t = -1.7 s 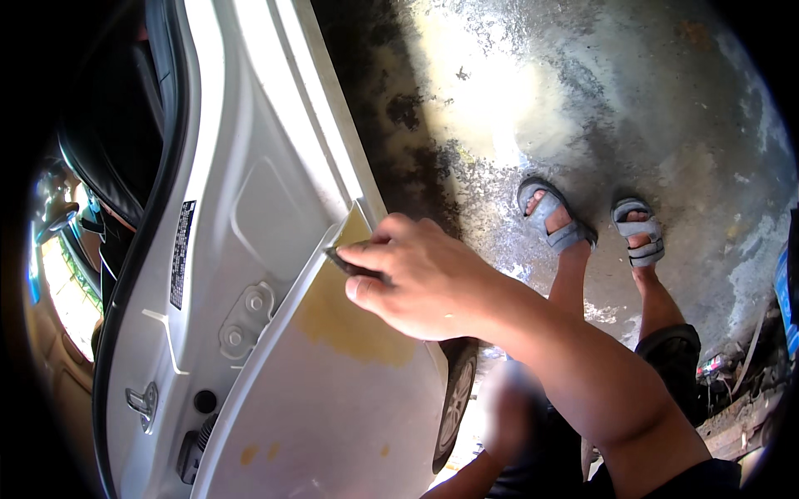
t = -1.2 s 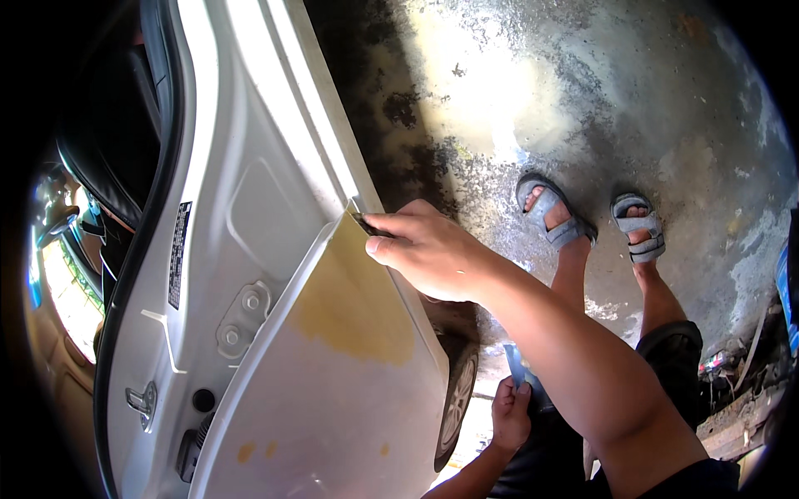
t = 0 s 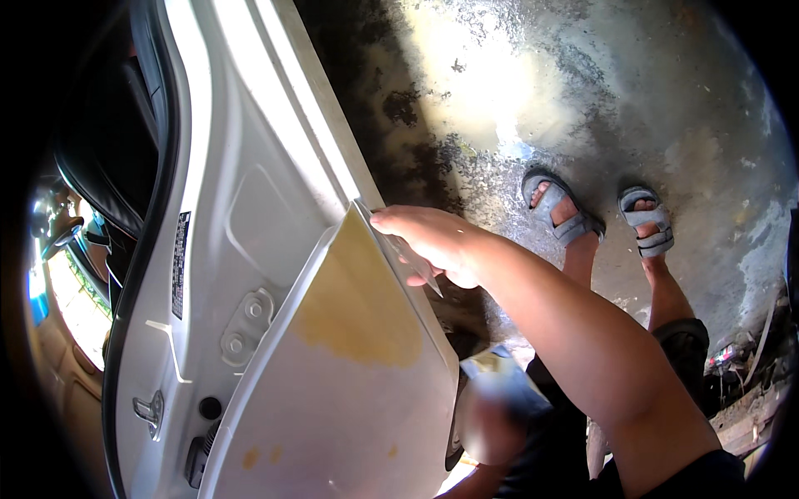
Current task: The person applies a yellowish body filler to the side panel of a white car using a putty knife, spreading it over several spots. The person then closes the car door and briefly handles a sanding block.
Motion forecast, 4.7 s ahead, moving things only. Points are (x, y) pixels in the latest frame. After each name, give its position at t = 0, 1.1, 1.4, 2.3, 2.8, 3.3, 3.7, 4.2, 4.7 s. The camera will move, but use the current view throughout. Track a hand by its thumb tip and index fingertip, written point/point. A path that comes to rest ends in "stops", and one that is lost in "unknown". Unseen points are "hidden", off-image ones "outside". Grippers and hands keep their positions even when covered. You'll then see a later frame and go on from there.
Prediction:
narrow metal putty scraper: (415, 259) (361, 232) (359, 237) (397, 239) (521, 277) (510, 328) (557, 337) (359, 244) (384, 294)
wide metal putty scraper: (503, 380) (514, 366) (520, 376) (546, 380) (513, 369) (478, 352) (489, 377) (541, 386) (542, 385)
left hand: (505, 402)/(499, 391) (528, 397)/(530, 394) (531, 394)/(533, 390) (535, 392)/(537, 382) (502, 378)/(505, 357) (471, 374)/(469, 355) (485, 395)/(483, 383) (534, 395)/(534, 385) (532, 398)/(534, 388)
right hand: (376, 220)/(372, 230) (367, 247)/(367, 259) (364, 254)/(363, 260) (410, 253)/(407, 231) (521, 251)/(490, 253) (538, 349)/(510, 323) (565, 356)/(552, 333) (377, 276)/(354, 242) (405, 318)/(381, 301)

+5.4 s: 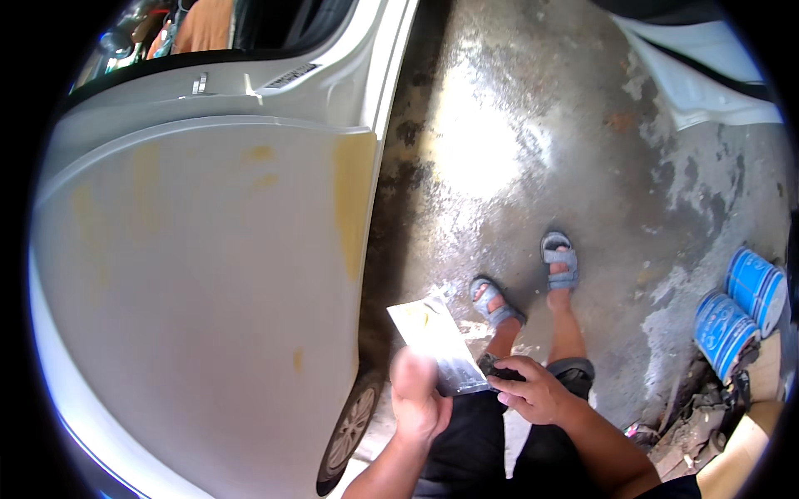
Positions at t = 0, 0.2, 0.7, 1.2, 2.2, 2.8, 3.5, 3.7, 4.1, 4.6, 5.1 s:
narrow metal putty scraper: (497, 371) (568, 381) outside hidden hidden (731, 470) outside outside outside (677, 492) (682, 487)
wide metal putty scraper: (437, 346) (468, 383) outside hidden hidden hidden hidden hidden (721, 471) (724, 465) (733, 453)
left hand: (421, 363)/(421, 354) (449, 397)/(448, 383) outside unknown
right hand: (505, 394)/(496, 375) (572, 388)/(563, 366) outside unknown

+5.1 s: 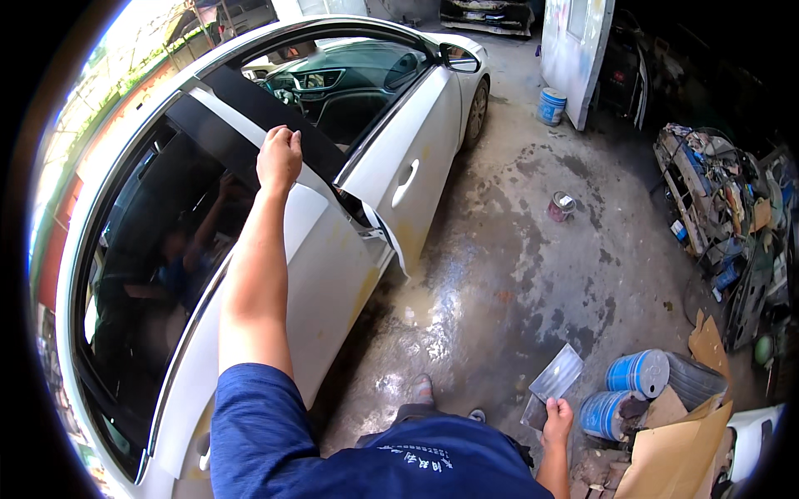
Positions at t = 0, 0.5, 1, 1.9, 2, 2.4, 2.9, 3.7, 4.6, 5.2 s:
narrow metal putty scraper: (537, 412) (531, 406) (542, 402) (489, 437) (489, 435) (482, 425) (473, 434) (505, 443) (575, 366) (574, 345)
wide metal putty scraper: (557, 374) (545, 370) (537, 368) (480, 401) (481, 399) (474, 389) (462, 399) (518, 408) (592, 342) (595, 324)
white rear car door: (218, 318) (218, 318) (218, 318) (247, 342) (245, 342) (259, 352) (236, 354) (245, 310) stops
left hand: (296, 132)/(291, 136) (295, 280)/(298, 296) (317, 478)/(308, 465) (231, 468)/(225, 464) (239, 470)/(233, 470) (250, 479)/(246, 481) (228, 465)/(220, 461) (250, 410)/(253, 411) (375, 190)/(373, 187) (394, 182)/(384, 196)
right hand: (550, 399)/(547, 405) (546, 393)/(544, 400) (549, 383)/(550, 390) (492, 420)/(495, 426) (494, 418)/(496, 425) (486, 411)/(489, 417) (479, 416)/(482, 423) (514, 420)/(514, 429) (586, 355)/(582, 363) (589, 336)/(585, 344)

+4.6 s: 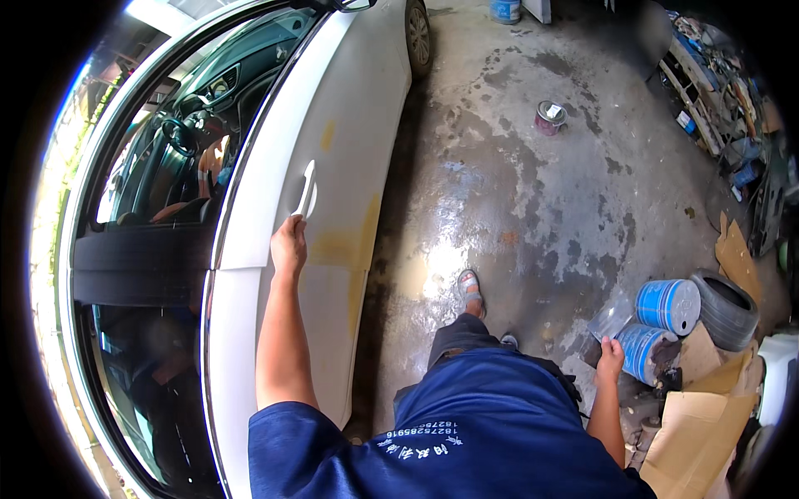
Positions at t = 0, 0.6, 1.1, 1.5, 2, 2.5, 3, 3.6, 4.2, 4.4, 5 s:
narrow metal putty scraper: (593, 351) (591, 328) (591, 302) (590, 280) (587, 254) (610, 229) (616, 228) (632, 326) (655, 278) (645, 280) (575, 308)
wide metal putty scraper: (612, 319) (614, 297) (620, 246) (604, 211) (597, 212) (594, 186) (585, 189) (588, 318) (622, 268) (609, 274) (567, 327)
white front car door: (312, 137) (326, 130) (333, 125) (306, 138) (301, 133) (319, 136) stops
left hand: (301, 223)/(299, 218) (327, 186)/(323, 206) (339, 172)/(329, 196) (321, 179)/(311, 201) (316, 184)/(303, 188) (484, 246)/(483, 251) (558, 292)/(551, 289) (592, 339)/(578, 331) (627, 283)/(623, 278) (613, 287)/(609, 280) (559, 335)/(565, 335)
right hand: (606, 337)/(602, 346) (608, 315)/(603, 324) (618, 268)/(618, 277) (609, 238)/(610, 249) (600, 238)/(601, 245) (611, 207)/(617, 212) (610, 209)/(614, 209) (620, 316)/(622, 308) (642, 267)/(644, 263) (631, 270)/(634, 267) (576, 308)/(583, 305)

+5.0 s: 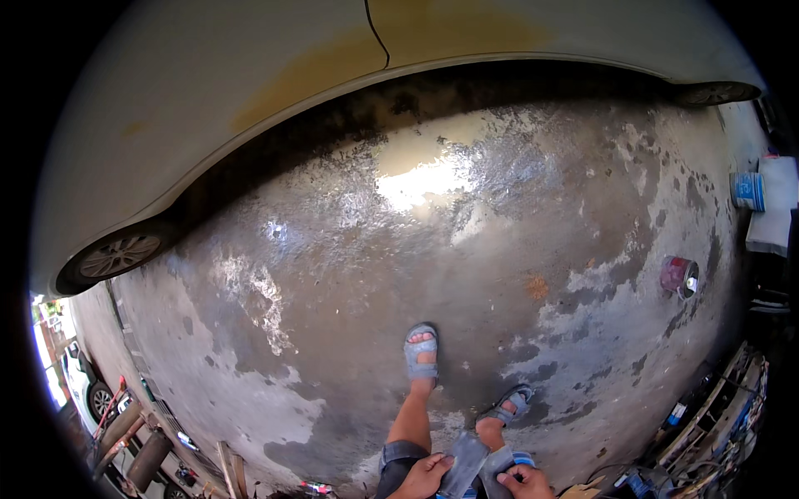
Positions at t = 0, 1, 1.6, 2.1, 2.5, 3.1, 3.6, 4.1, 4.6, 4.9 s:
narrow metal putty scraper: (498, 472) outside hidden hidden hidden hidden hidden hidden hidden hidden
wide metal putty scraper: (462, 465) outside hidden hidden hidden hidden hidden hidden hidden hidden
left hand: (446, 460)/(450, 467) outside/(560, 485) unknown
right hand: (499, 477)/(506, 480) outside unknown

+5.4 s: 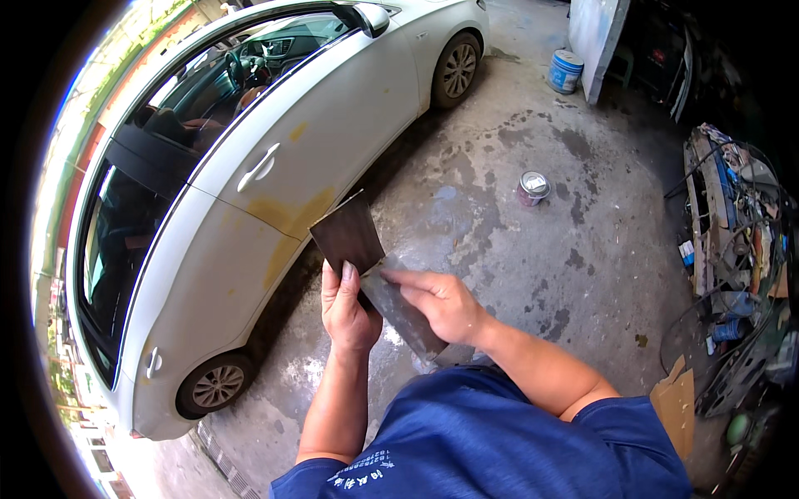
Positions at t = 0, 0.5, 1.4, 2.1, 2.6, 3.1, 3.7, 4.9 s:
narrow metal putty scraper: (402, 311) (404, 307) (426, 287) (428, 295) (439, 228) (420, 284) (436, 285) (487, 277)
wide metal putty scraper: (348, 240) (348, 243) (339, 261) (374, 266) (376, 281) (387, 281) (392, 275) (404, 280)
left hand: (345, 270)/(337, 236) (347, 261)/(337, 231) (328, 263)/(324, 242) (375, 269)/(370, 248) (375, 280)/(374, 262) (393, 277)/(379, 262) (390, 273)/(379, 255) (397, 272)/(403, 263)
right hand: (406, 289)/(386, 274) (409, 287)/(392, 272) (431, 281)/(414, 266) (431, 279)/(418, 263) (447, 218)/(434, 195) (435, 295)/(421, 285) (466, 303)/(448, 292) (489, 271)/(487, 261)

